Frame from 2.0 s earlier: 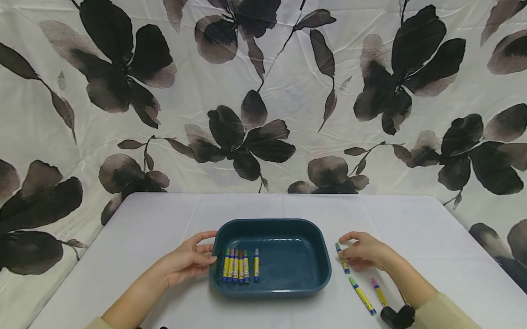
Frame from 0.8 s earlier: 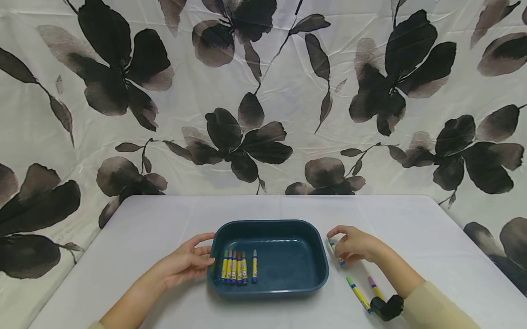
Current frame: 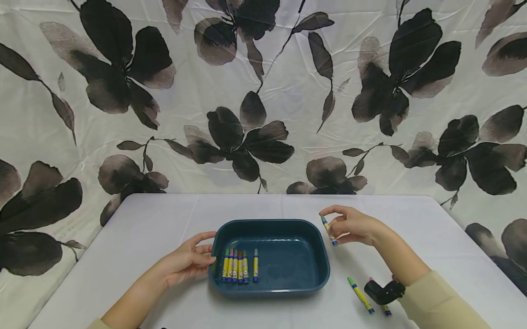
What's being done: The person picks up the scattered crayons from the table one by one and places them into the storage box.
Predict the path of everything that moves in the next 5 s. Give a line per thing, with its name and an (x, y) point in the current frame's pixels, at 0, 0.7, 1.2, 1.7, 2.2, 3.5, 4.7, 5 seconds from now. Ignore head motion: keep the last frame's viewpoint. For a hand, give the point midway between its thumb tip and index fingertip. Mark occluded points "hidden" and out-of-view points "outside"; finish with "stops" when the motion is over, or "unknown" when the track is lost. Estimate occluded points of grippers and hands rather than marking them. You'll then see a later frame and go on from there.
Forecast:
dark green crayon with yellow wrapper: (329, 230) (309, 235) (295, 241) (286, 256) (277, 259) (262, 266) stops
right hand: (316, 222) (298, 226) (284, 233) (273, 245) (266, 250) (256, 250) (294, 223) (311, 226)

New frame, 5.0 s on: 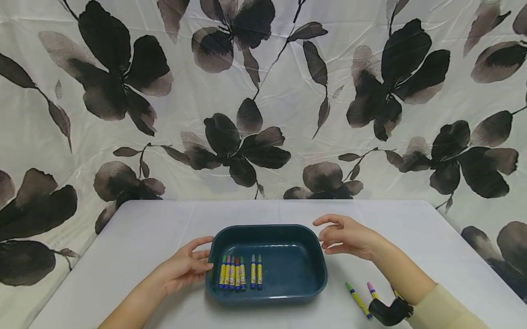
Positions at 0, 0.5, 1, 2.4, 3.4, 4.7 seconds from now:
reddish-brown crayon with yellow wrapper: (400, 297) (400, 297) (400, 297) (400, 297) (400, 298) (393, 280)
right hand: (308, 231) (328, 236) (345, 240) (375, 267) (380, 281) (373, 266)

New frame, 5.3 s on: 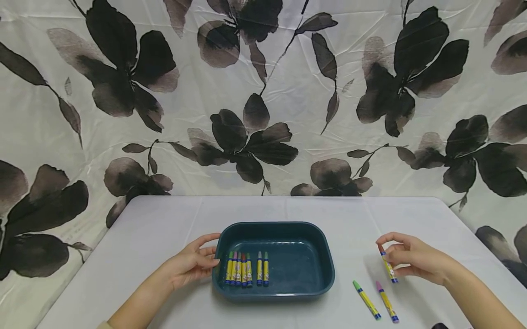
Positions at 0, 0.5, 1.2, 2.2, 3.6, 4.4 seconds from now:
reddish-brown crayon with yellow wrapper: (389, 265) (373, 252) (348, 248) (320, 246) (281, 260) (271, 270)
right hand: (372, 250) (357, 238) (332, 234) (305, 233) (270, 247) (268, 248)

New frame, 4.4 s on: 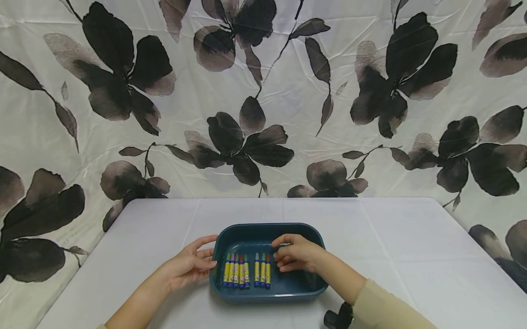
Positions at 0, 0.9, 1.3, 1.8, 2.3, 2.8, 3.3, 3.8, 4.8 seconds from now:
right hand: (265, 249) (279, 236) (289, 234) (299, 235) (314, 240) (323, 247) (333, 253) (343, 255) (366, 272)

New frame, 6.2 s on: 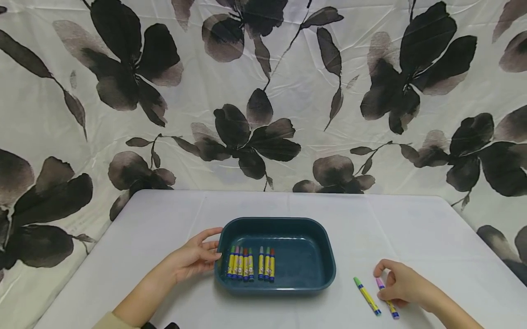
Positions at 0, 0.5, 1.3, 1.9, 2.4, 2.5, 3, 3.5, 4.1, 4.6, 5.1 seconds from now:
pink crayon with yellow wrapper: (387, 298) (384, 292) (365, 270) (341, 245) (326, 239) (325, 237) (315, 235) (305, 236) (293, 247) (286, 256) (286, 260)
right hand: (367, 285) (364, 278) (348, 254) (327, 232) (313, 226) (312, 224) (304, 223) (294, 225) (282, 234) (275, 243) (276, 246)

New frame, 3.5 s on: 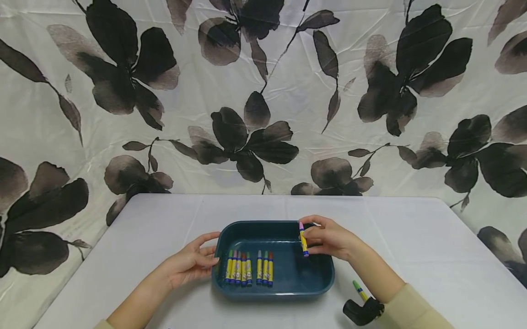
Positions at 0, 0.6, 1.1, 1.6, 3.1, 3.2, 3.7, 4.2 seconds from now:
pink crayon with yellow wrapper: (303, 239) (291, 250) (285, 260) (285, 263) (276, 267) stops
right hand: (292, 228) (281, 238) (274, 247) (274, 250) (315, 222) (320, 223) (342, 227) (350, 252)

